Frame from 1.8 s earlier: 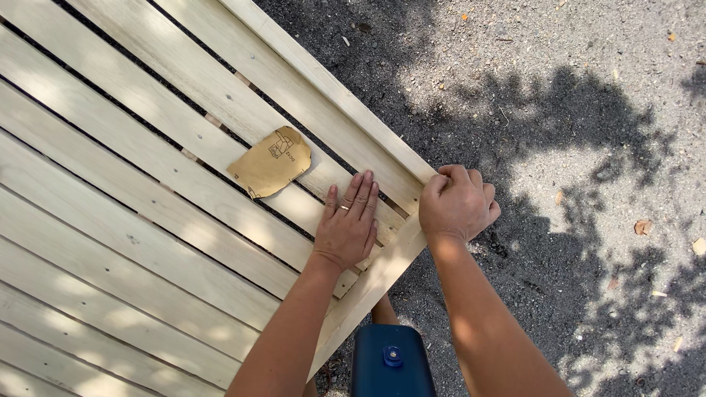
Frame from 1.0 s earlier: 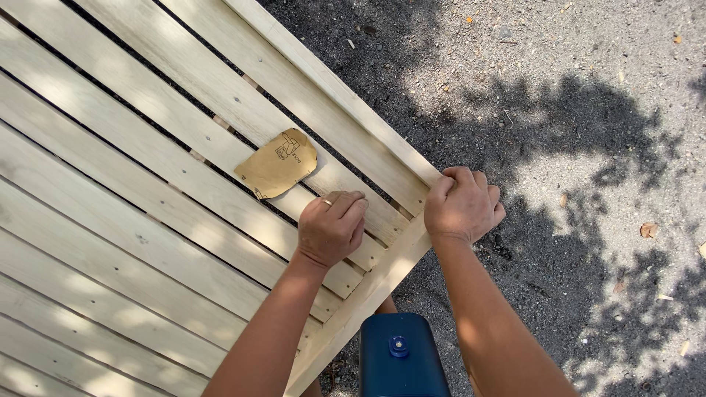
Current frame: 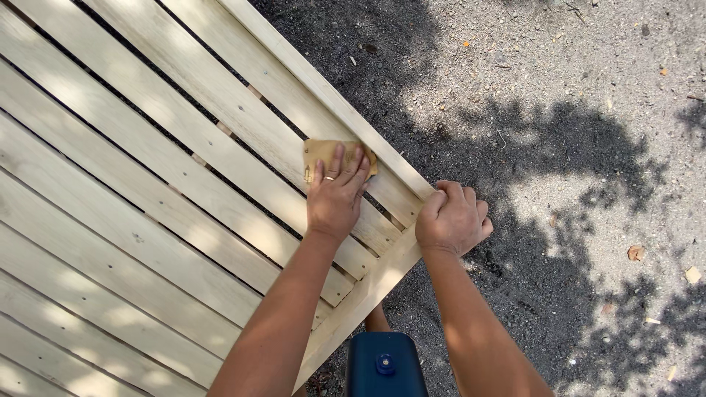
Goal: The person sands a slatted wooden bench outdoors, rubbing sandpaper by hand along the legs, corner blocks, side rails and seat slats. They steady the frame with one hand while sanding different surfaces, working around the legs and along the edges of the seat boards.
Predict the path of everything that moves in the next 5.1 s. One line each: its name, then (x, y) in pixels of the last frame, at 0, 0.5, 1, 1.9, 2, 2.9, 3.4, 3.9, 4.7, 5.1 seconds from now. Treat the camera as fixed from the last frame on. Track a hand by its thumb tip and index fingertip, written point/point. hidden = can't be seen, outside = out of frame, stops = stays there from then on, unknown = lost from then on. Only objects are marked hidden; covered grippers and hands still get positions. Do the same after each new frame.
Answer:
sandpaper sheet with tan backing: (338, 160) (382, 200) (377, 200) (398, 177) (381, 165) (374, 148) (284, 92) (265, 82) (317, 81) (363, 116)
left hand: (369, 188)/(373, 161) (395, 234)/(408, 216) (379, 228)/(399, 211) (394, 208)/(413, 184) (376, 191)/(397, 171) (385, 175)/(382, 186) (314, 117)/(306, 88) (303, 98)/(287, 70) (285, 126)/(249, 113) (298, 133)/(260, 112)
right hand: (440, 194)/(437, 187) (434, 193)/(431, 187) (428, 194)/(429, 181) (425, 199)/(437, 174) (424, 209)/(438, 179) (432, 211)/(438, 187) (420, 214)/(427, 191) (426, 153)/(421, 138) (343, 94)/(316, 74) (370, 139)/(351, 112)

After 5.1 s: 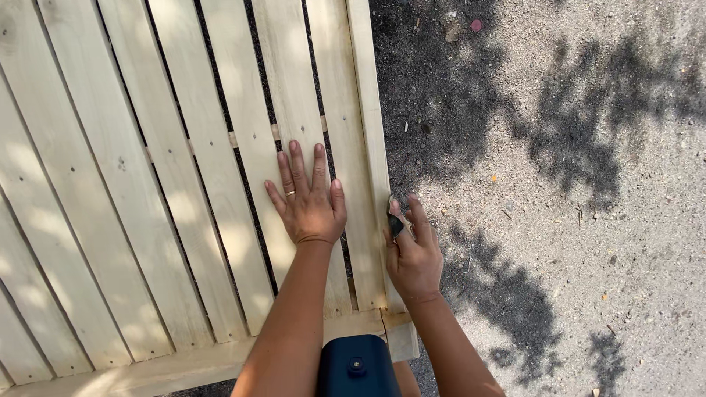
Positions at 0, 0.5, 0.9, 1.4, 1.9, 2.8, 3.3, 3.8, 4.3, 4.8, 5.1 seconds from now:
sandpaper sheet with tan backing: (397, 218) (394, 229) (393, 230) (397, 218) (390, 197) (396, 164) (382, 190) (402, 211) (394, 219) stops
right hand: (389, 236)/(391, 209) (382, 235)/(385, 211) (380, 235)/(381, 211) (387, 223)/(380, 194) (385, 230)/(381, 203) (400, 165)/(398, 164) (396, 196)/(389, 181) (400, 230)/(393, 203) (384, 228)/(381, 202) (386, 232)/(382, 206) (388, 233)/(383, 207)

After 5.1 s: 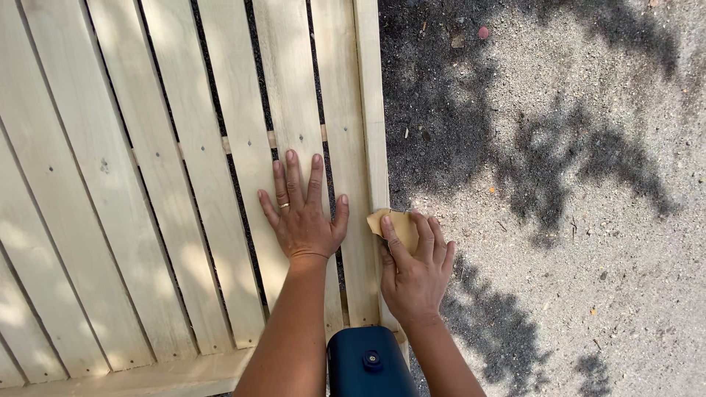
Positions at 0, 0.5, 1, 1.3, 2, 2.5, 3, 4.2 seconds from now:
sandpaper sheet with tan backing: (393, 228) (392, 222) (395, 242) (392, 228) (398, 271) (373, 212) (360, 203) (360, 183)
left hand: (341, 198)/(316, 156) (342, 198)/(316, 157) (343, 197)/(318, 157) (341, 198)/(316, 156) (337, 202)/(318, 162) (343, 229)/(338, 196) (334, 236)/(327, 202) (333, 238)/(328, 204)
right hand: (385, 246)/(382, 219) (383, 245)/(381, 218) (381, 247)/(380, 219) (382, 247)/(381, 220) (393, 270)/(386, 282) (371, 241)/(360, 260) (358, 244)/(346, 261) (356, 201)/(344, 222)

